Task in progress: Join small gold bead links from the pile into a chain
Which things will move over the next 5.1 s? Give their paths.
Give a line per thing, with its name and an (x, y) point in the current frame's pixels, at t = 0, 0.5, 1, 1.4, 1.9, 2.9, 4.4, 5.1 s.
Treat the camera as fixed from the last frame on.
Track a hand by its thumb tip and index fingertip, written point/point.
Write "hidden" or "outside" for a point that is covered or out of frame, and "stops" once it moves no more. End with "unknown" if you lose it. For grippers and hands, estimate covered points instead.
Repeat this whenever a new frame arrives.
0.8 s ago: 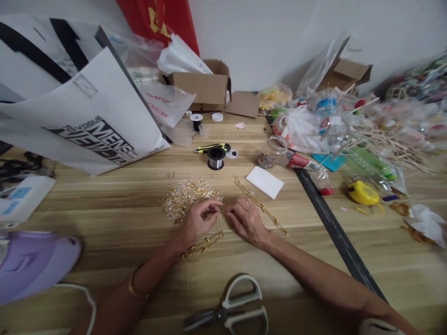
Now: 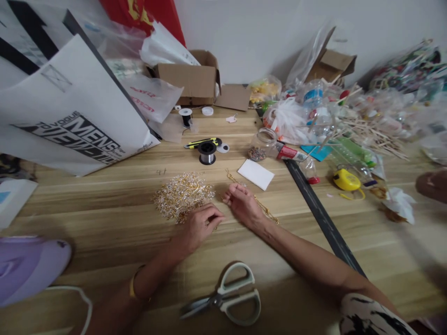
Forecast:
short gold bead chain: (185, 242) (174, 246) (173, 248) (168, 246) (201, 235) stops
left hand: (222, 217)/(224, 222) (242, 232)/(242, 230) (243, 231)/(238, 236) (231, 225)/(229, 229) (207, 212)/(210, 218) (214, 210)/(213, 208) (215, 213)/(214, 211) (217, 215)/(215, 213)
right hand: (231, 189)/(233, 193) (231, 183)/(233, 187) (220, 190)/(220, 195) (223, 196)/(223, 199) (223, 211)/(222, 212) (225, 211)/(223, 213) (224, 217)/(223, 217) (224, 217)/(222, 217)

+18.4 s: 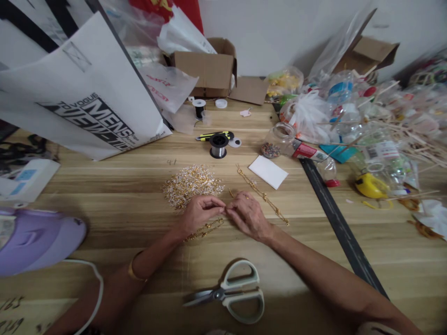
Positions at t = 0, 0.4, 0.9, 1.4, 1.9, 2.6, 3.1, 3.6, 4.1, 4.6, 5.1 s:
short gold bead chain: (204, 230) (204, 230) (205, 230) (207, 229) (207, 229) (207, 229) (207, 229) (207, 229) (197, 232) (187, 235) (189, 236)
left hand: (225, 211)/(226, 209) (225, 210)/(225, 207) (224, 209)/(225, 208) (223, 209)/(226, 208) (223, 209)/(227, 209) (224, 210)/(226, 209) (224, 210)/(227, 210) (224, 209)/(228, 208) (230, 219)/(228, 219) (245, 263)/(243, 263) (246, 265)/(242, 264)

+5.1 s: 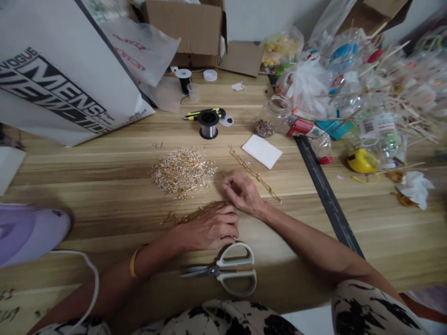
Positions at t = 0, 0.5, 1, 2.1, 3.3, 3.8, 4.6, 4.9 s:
short gold bead chain: (180, 220) (174, 219) (192, 214) (196, 212) stops
left hand: (239, 242)/(235, 242) (236, 233)/(231, 237) (209, 186)/(210, 186) (208, 182)/(207, 177) (209, 182)/(209, 180) stops
right hand: (225, 187)/(225, 189) (226, 186)/(226, 189) (225, 188)/(225, 190) (217, 185)/(217, 188) stops

